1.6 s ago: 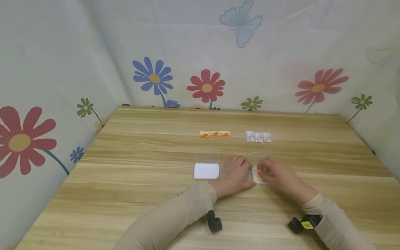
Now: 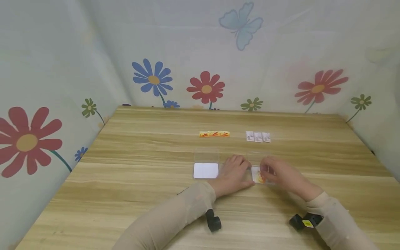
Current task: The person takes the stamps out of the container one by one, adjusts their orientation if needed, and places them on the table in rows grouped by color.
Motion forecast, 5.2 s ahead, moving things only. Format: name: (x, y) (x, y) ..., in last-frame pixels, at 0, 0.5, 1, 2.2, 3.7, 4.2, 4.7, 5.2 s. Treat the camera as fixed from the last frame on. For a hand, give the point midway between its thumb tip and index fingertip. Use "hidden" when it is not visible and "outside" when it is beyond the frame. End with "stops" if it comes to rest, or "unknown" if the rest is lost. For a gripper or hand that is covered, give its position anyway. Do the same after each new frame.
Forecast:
yellow and red stamp: (262, 177) (263, 174) (265, 163) (265, 145) (250, 131) (245, 131) (241, 132) (238, 134)
right hand: (257, 172) (259, 170) (264, 158) (263, 140) (249, 129) (245, 129) (241, 131) (237, 133)

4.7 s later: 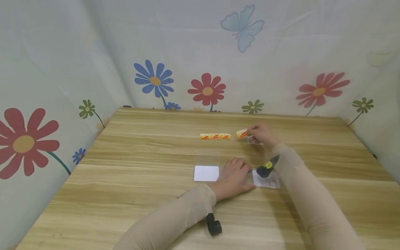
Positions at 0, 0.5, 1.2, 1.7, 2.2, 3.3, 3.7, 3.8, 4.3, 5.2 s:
right hand: (242, 133) (238, 135) (238, 136) (238, 136) (239, 136) (244, 132) (246, 133) (246, 134) (251, 138) (258, 150)

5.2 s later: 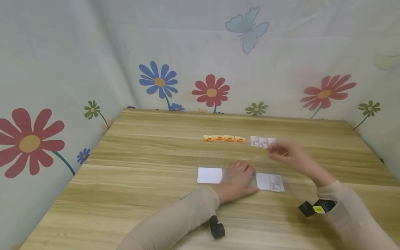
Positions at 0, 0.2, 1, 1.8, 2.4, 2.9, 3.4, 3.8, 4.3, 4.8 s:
pale purple stamp: (276, 183) (276, 183) (276, 183) (276, 183) (276, 183) (275, 182) (276, 181) (276, 179) (277, 176) (281, 173)
right hand: (262, 153) (263, 155) (269, 165) (272, 170) (271, 174) (272, 175) (274, 173) (274, 172) (275, 168) (279, 165)

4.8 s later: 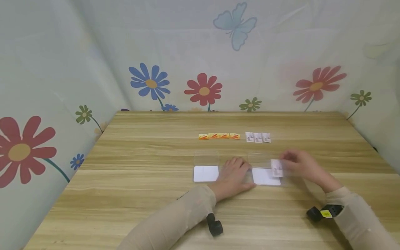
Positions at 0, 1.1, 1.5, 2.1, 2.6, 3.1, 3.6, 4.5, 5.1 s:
pale purple stamp: (277, 168) (279, 151) (279, 147) (280, 141) (281, 137) (279, 136) (279, 137) (275, 138) (275, 139)
right hand: (275, 160) (275, 143) (275, 139) (276, 134) (276, 130) (276, 130) (276, 131) (272, 133) (270, 133)

